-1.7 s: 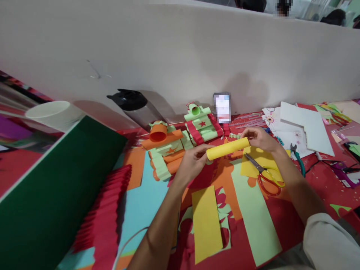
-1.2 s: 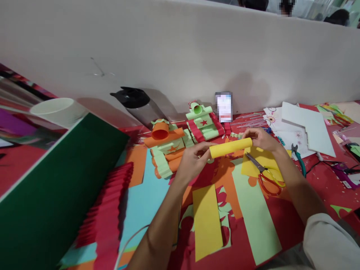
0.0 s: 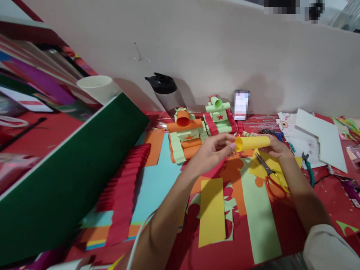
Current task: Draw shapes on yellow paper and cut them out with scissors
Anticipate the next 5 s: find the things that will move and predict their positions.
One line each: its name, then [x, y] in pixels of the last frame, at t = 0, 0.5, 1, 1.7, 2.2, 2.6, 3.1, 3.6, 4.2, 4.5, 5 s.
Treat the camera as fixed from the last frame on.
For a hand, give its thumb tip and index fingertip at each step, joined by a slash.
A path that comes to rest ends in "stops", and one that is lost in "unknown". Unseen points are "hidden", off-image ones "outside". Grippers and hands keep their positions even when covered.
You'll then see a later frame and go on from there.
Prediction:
small yellow paper sheet: [253, 143] [249, 143] [246, 145] [243, 149] [245, 151] [244, 153] [244, 155] [246, 148] [248, 140] [252, 133] [252, 134]
left hand: [240, 145]/[237, 143] [234, 146]/[232, 147] [223, 144]/[229, 144] [220, 147]/[226, 149] [225, 155]/[236, 150] [225, 159]/[237, 151] [226, 162]/[238, 149] [224, 163]/[237, 148] [225, 138]/[230, 134] [228, 139]/[231, 128] [235, 141]/[237, 142]
right hand: [257, 145]/[255, 138] [256, 145]/[258, 140] [257, 144]/[257, 141] [259, 148]/[252, 143] [243, 153]/[241, 149] [246, 152]/[239, 151] [246, 154]/[239, 149] [246, 155]/[238, 152] [260, 135]/[271, 132] [266, 131]/[274, 128] [264, 132]/[268, 130]

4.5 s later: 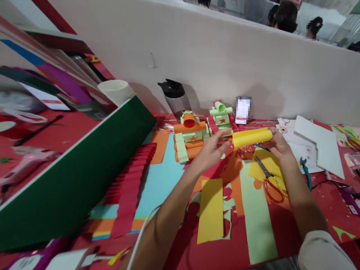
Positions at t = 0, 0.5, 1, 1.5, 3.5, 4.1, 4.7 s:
small yellow paper sheet: [252, 137] [252, 138] [243, 142] [242, 143] [248, 149] [248, 146] [250, 150]
left hand: [229, 142]/[233, 131] [236, 143]/[237, 145] [233, 146]/[230, 144] [232, 150]/[229, 145] [238, 154]/[236, 152] [237, 150]/[234, 152] [236, 156]/[236, 160]
right hand: [265, 135]/[273, 133] [263, 136]/[267, 134] [258, 139]/[260, 134] [258, 138]/[257, 135] [266, 144]/[261, 142] [260, 144]/[259, 140] [260, 147]/[259, 142]

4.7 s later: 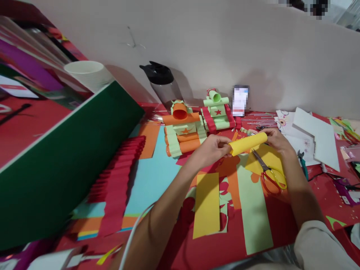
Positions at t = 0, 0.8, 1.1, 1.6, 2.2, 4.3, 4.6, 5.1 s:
small yellow paper sheet: [248, 143] [233, 135] [232, 134] [234, 135] [232, 130] [228, 126] [229, 125] [229, 122]
light green pen: hidden hidden hidden hidden hidden hidden [232, 174] [248, 154]
left hand: [232, 150]/[233, 155] [220, 147]/[221, 146] [220, 146]/[220, 145] [221, 146]/[222, 146] [223, 143]/[223, 143] [220, 142]/[220, 138] [223, 141]/[223, 136] [222, 140]/[223, 134]
right hand: [258, 140]/[257, 136] [268, 134]/[266, 133] [266, 142]/[263, 144] [261, 142]/[258, 142] [239, 156]/[239, 154] unknown

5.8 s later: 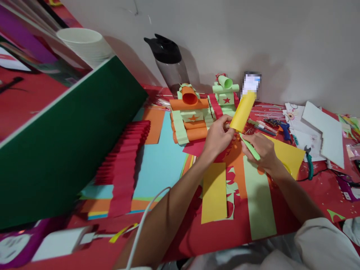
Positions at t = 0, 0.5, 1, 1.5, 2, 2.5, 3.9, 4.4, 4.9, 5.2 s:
small yellow paper sheet: [243, 113] [244, 113] [244, 113] [243, 114] [243, 115] [253, 127] hidden [235, 161] [237, 165] [245, 171]
light green pen: [250, 148] [249, 147] [249, 147] [249, 148] [264, 151] [280, 127] [290, 125] [296, 135] [268, 161] [273, 160]
left hand: [233, 131]/[236, 125] [235, 132]/[237, 125] [234, 131]/[237, 125] [235, 132]/[237, 125] [235, 131]/[237, 125] [243, 139]/[246, 135] unknown
right hand: [243, 143]/[239, 139] [243, 143]/[237, 138] [243, 143]/[237, 138] [243, 143]/[237, 138] [252, 143]/[247, 137] [265, 123]/[271, 118] [272, 122]/[277, 122] [283, 135]/[284, 134] [265, 161]/[264, 154] [270, 158]/[268, 154]

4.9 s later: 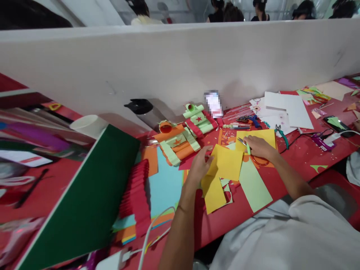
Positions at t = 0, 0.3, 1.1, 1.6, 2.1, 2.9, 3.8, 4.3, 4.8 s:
small yellow paper sheet: [227, 162] [236, 164] [234, 164] [230, 160] [229, 150] [229, 155] stops
left hand: [213, 156]/[213, 148] [219, 161]/[225, 156] [223, 163]/[224, 153] [215, 154]/[214, 148] [208, 179]/[212, 174] [182, 211]/[186, 200] [174, 216]/[186, 201] [181, 209]/[184, 198] [189, 206]/[186, 196]
right hand: [247, 148]/[245, 144] [250, 145]/[249, 142] [247, 144]/[241, 145] [236, 150]/[231, 146] [239, 144]/[236, 137] [237, 145]/[234, 143] [195, 195]/[194, 197] [196, 192]/[186, 194] [199, 193]/[195, 199]

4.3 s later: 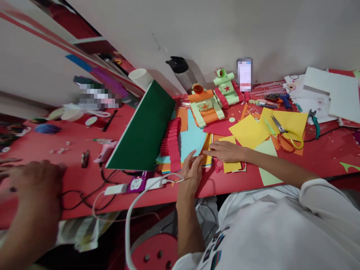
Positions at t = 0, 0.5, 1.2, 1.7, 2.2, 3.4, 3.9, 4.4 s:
small yellow paper sheet: [249, 132] [249, 132] [249, 132] [249, 132] [249, 132] [249, 132] [249, 132] [238, 123]
large yellow paper sheet: hidden [210, 150] [208, 145] [204, 152] [187, 143] [294, 96] outside [296, 110]
stack of colored paper with light blue top: [192, 143] [193, 142] [193, 142] [189, 139] [191, 123] [191, 143] stops
left hand: [201, 164]/[204, 156] [208, 164]/[206, 156] [203, 157]/[205, 159] [190, 165]/[195, 154] [193, 159]/[196, 154] [216, 140]/[209, 129] [238, 134]/[234, 129] [226, 115]/[223, 114]
right hand: [215, 155]/[206, 154] [217, 157]/[212, 161] [210, 156]/[208, 155] [214, 154]/[210, 160] [225, 125]/[231, 124] [323, 63]/[321, 67] [336, 67]/[330, 80] [295, 82]/[296, 81]

